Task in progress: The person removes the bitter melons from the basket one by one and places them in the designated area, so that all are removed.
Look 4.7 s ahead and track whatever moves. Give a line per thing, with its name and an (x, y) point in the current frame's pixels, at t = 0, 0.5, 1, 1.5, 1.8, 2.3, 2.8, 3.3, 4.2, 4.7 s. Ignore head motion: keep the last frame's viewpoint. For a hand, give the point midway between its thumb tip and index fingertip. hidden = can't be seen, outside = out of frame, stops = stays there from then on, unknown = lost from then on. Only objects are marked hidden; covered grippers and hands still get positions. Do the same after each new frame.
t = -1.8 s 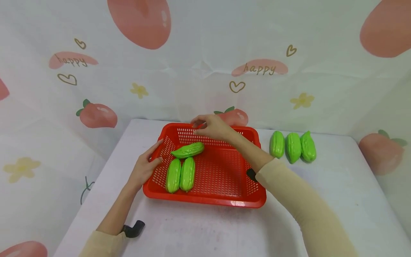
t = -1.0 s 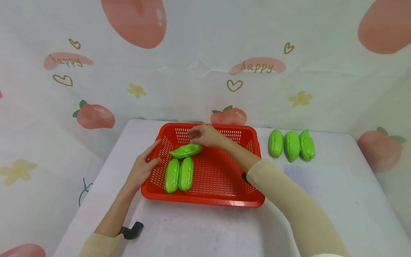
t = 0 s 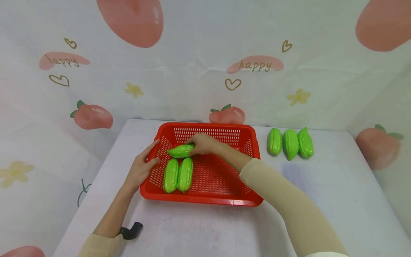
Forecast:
green bitter melon: (183, 151) (182, 145) (182, 142) (183, 142) (184, 136) (193, 131) (207, 124) (221, 121) (244, 126) (260, 135)
right hand: (184, 150) (181, 145) (177, 143) (180, 140) (181, 135) (190, 129) (204, 121) (219, 119) (248, 125) (264, 134)

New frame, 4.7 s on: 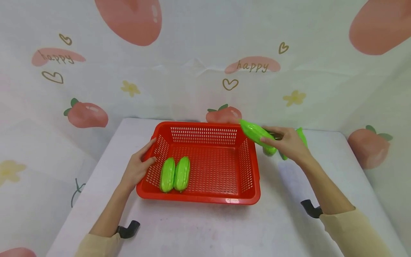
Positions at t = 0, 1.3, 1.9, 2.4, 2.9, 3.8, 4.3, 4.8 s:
green bitter melon: (258, 134) (282, 167) (286, 174) stops
right hand: (261, 134) (283, 166) (289, 172) (292, 168) (270, 141) (212, 150) (199, 157) (186, 165)

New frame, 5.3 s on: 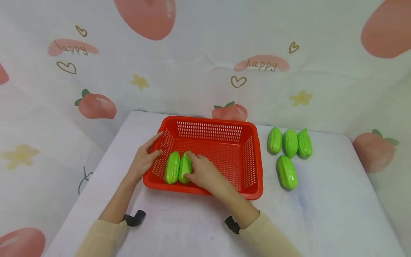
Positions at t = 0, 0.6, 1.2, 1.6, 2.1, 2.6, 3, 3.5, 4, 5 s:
green bitter melon: (186, 168) (186, 165) (189, 158) (198, 151) (209, 150) (236, 148) (258, 151) (289, 159) (309, 163) (311, 177)
right hand: (182, 165) (179, 169) (182, 162) (190, 156) (204, 156) (234, 154) (257, 158) (288, 164) (310, 167) (313, 177)

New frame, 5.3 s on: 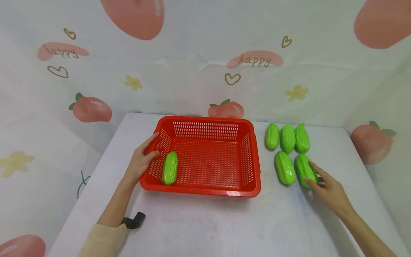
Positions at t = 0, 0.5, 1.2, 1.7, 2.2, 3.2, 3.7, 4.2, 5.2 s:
green bitter melon: (170, 168) (170, 168) (170, 168) (170, 168) (170, 168) (170, 168) (169, 168) (169, 166) (181, 153)
right hand: (309, 172) (310, 169) (297, 161) (253, 166) (221, 166) (179, 163) (168, 163) (162, 169) (173, 161)

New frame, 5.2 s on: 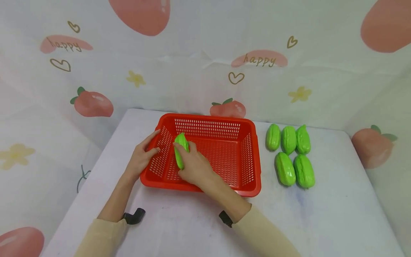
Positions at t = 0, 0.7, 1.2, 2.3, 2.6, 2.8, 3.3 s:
green bitter melon: (182, 151) (211, 144) (235, 142) (277, 154) (278, 161) (280, 161) (274, 166)
right hand: (174, 158) (203, 149) (229, 144) (275, 156) (276, 163) (277, 165) (272, 168)

